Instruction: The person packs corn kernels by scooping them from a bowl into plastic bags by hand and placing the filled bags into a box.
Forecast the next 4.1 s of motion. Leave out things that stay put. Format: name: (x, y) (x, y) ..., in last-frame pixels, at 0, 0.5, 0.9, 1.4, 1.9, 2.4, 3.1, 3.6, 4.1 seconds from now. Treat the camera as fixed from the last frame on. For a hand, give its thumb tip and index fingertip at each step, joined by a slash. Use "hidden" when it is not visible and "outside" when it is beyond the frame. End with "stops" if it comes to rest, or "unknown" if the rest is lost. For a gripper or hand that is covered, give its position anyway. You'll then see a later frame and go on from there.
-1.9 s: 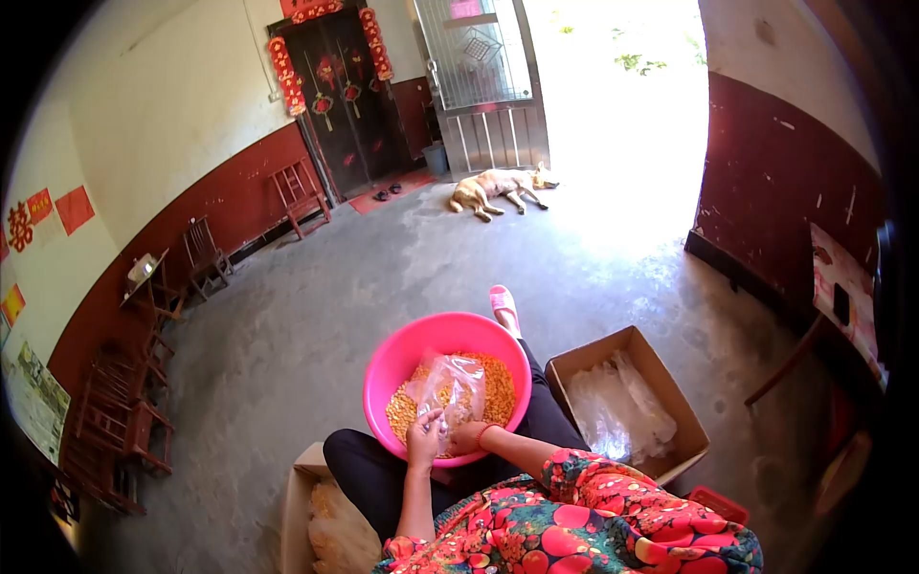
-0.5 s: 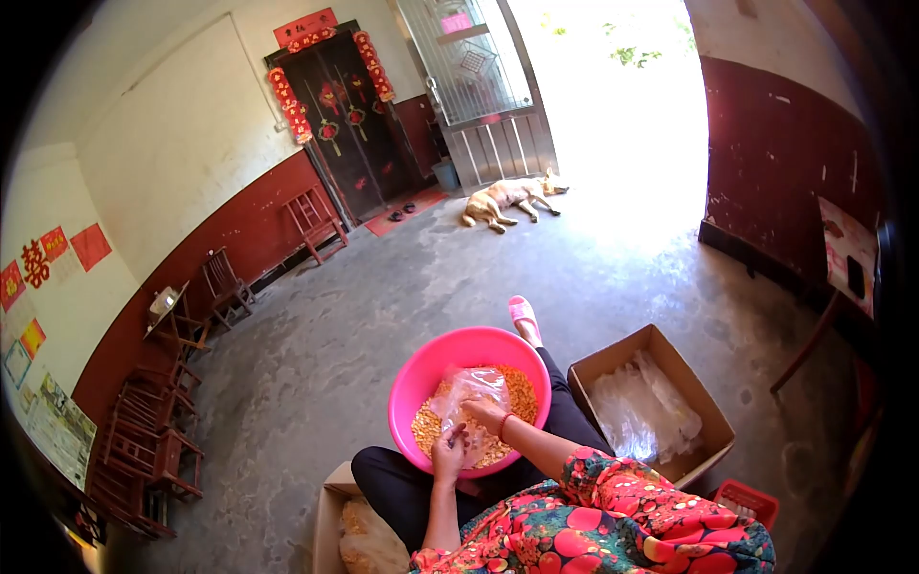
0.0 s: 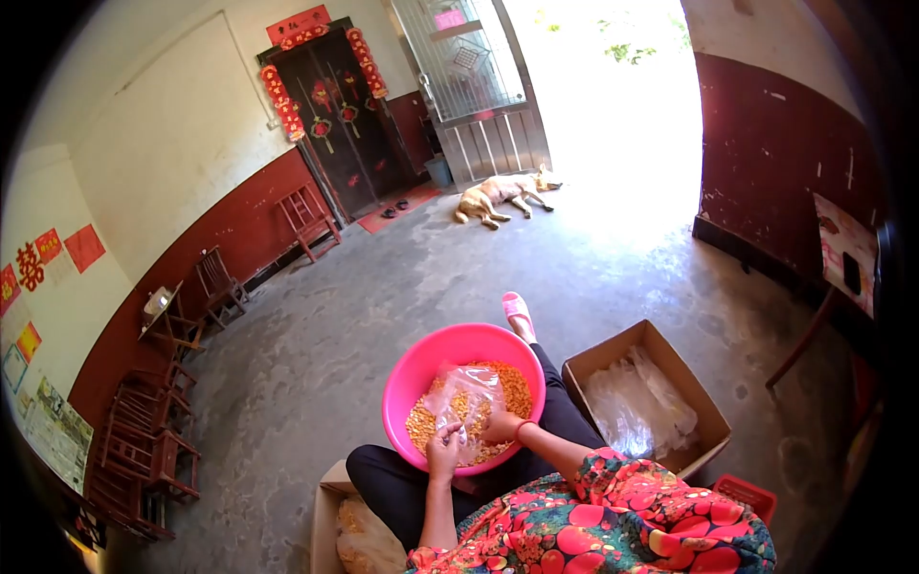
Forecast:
right hand: (484, 437)/(491, 439) (484, 438)/(486, 433) (479, 458)/(482, 452) (471, 448)/(473, 450) (468, 424)/(464, 428) (454, 399)/(449, 397) (487, 445)/(490, 440) (476, 460)/(479, 454) (468, 441)/(467, 444)

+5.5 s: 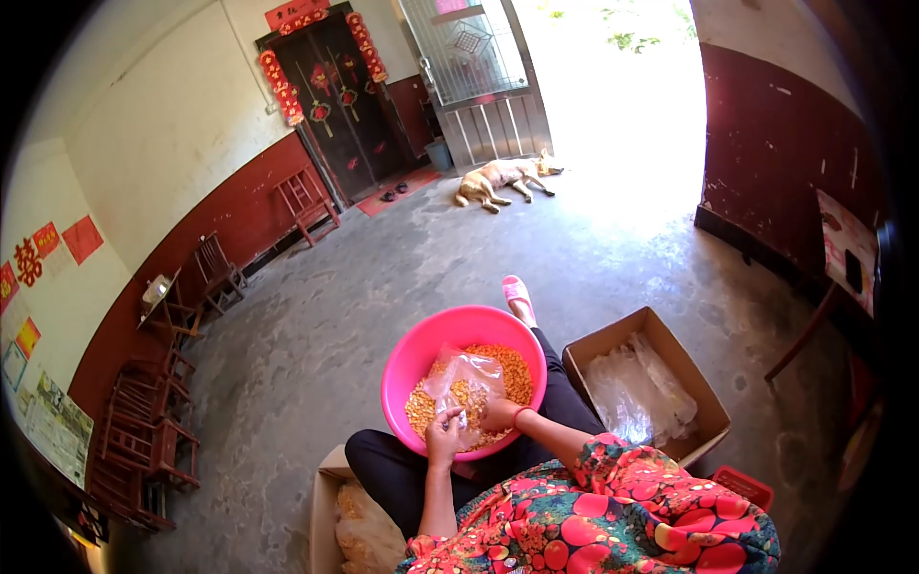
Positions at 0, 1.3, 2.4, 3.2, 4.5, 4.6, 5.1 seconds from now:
right hand: (481, 422)/(485, 425) (478, 447)/(482, 443) (458, 396)/(453, 393) (484, 444)/(488, 436) (468, 418)/(468, 424) (468, 407)/(466, 413) (459, 392)/(454, 391)

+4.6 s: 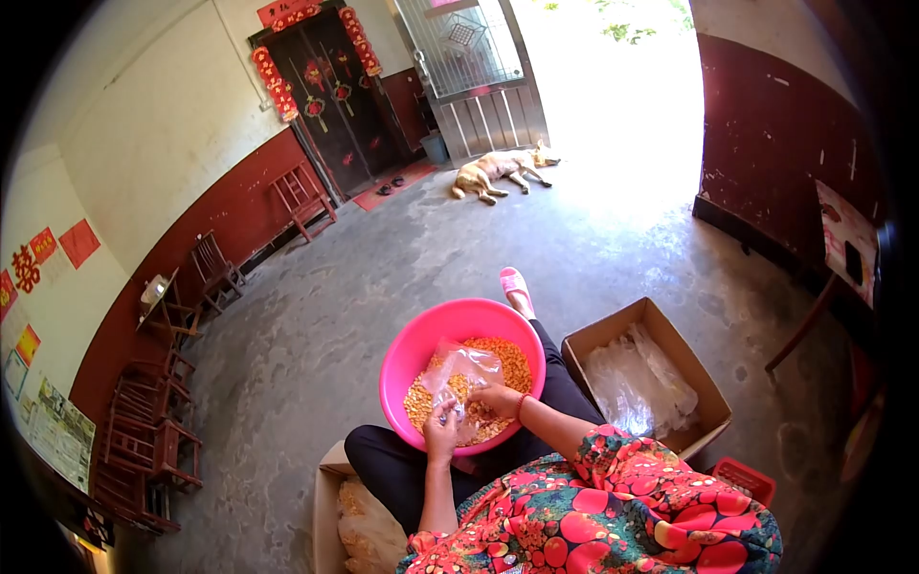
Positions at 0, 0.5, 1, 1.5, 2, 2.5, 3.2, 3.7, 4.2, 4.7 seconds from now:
right hand: (467, 401)/(465, 406) (457, 386)/(453, 385) (484, 425)/(490, 420) (475, 441)/(480, 435) (468, 422)/(468, 425) (469, 401)/(467, 402) (460, 386)/(457, 383) (478, 397)/(483, 403) (488, 432)/(492, 425) (476, 429)/(481, 431)

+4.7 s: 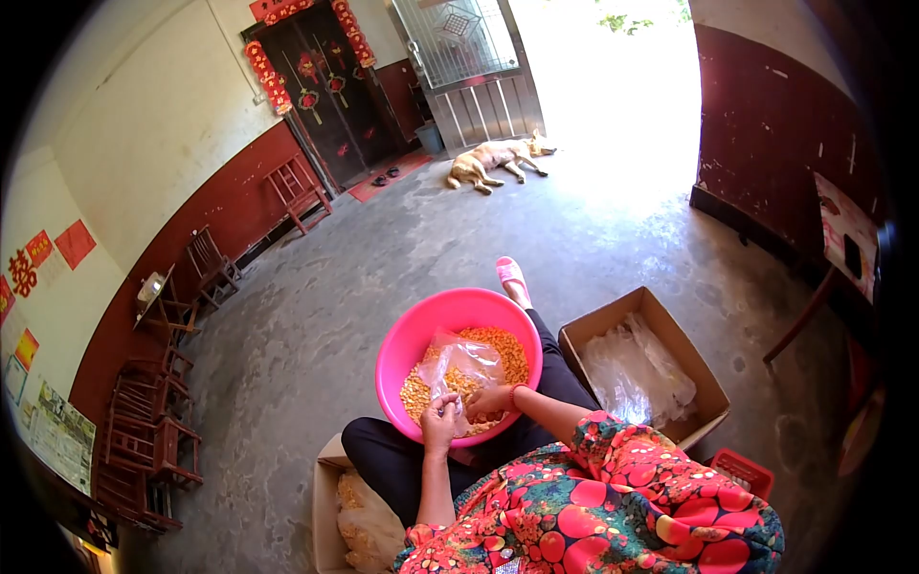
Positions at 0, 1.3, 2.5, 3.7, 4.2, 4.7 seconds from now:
right hand: (472, 420)/(478, 422) (461, 385)/(452, 372) (485, 405)/(488, 402) (471, 410)/(473, 415) (468, 388)/(464, 391) (445, 380)/(442, 372)

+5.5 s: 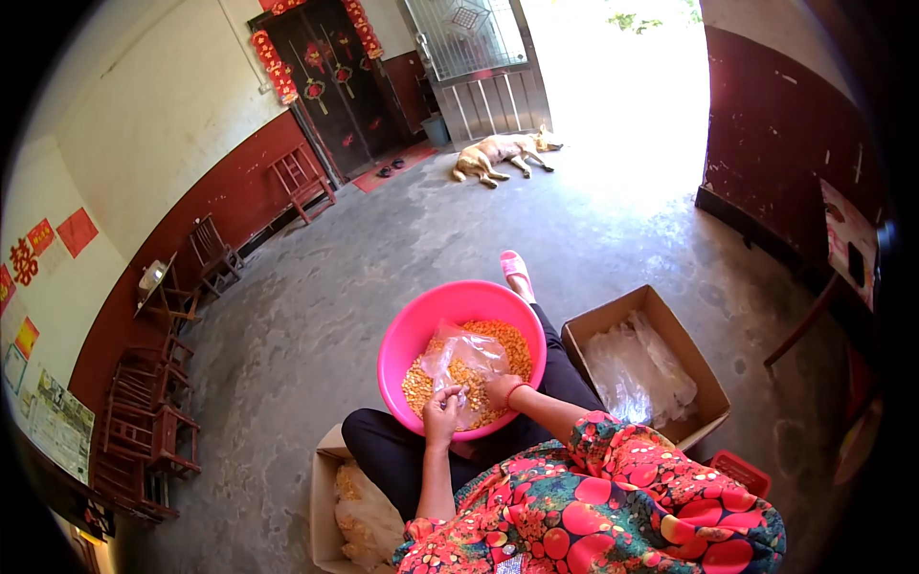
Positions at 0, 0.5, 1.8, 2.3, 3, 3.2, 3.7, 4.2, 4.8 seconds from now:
clear plastic bag of corn kernels: (464, 357) (464, 357) (454, 362) (446, 365) (455, 369) (450, 367) (434, 354) (419, 364) (394, 364)
left hand: (453, 396)/(460, 389) (454, 396)/(460, 390) (454, 395)/(459, 389) (449, 393)/(455, 387) (437, 387)/(439, 377) (416, 374)/(417, 365) (399, 370)/(399, 359) (389, 357)/(382, 345) (341, 334)/(330, 316)
right hand: (491, 398)/(492, 392) (490, 416)/(493, 411) (483, 400)/(476, 386) (447, 358)/(443, 355) (500, 374)/(498, 373) (496, 374)/(487, 367) (478, 321)/(477, 318) (449, 368)/(437, 341) (413, 279)/(397, 272)

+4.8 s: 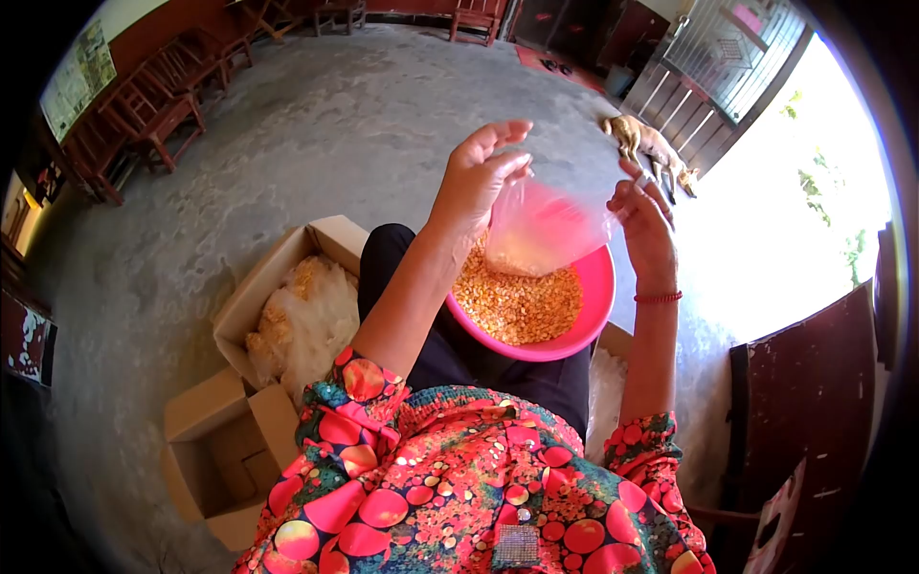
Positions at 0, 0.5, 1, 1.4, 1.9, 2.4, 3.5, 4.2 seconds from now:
clear plastic bag of corn kernels: (540, 232) (549, 293) (547, 295) (541, 302) (530, 307) (440, 295) (291, 339) hidden
left hand: (525, 156)/(527, 129) (609, 239)/(630, 191) (558, 337)/(573, 275) (562, 311)/(571, 293) (543, 310)/(542, 315) (440, 249)/(442, 272) (297, 368)/(292, 368) (307, 377)/(305, 377)
right hand: (637, 190)/(623, 167) (605, 233)/(594, 216) (555, 250)/(536, 222) (525, 262)/(499, 224) (641, 214)/(634, 188) (591, 302)/(574, 263) (571, 325)/(562, 318) (551, 364)/(541, 361)

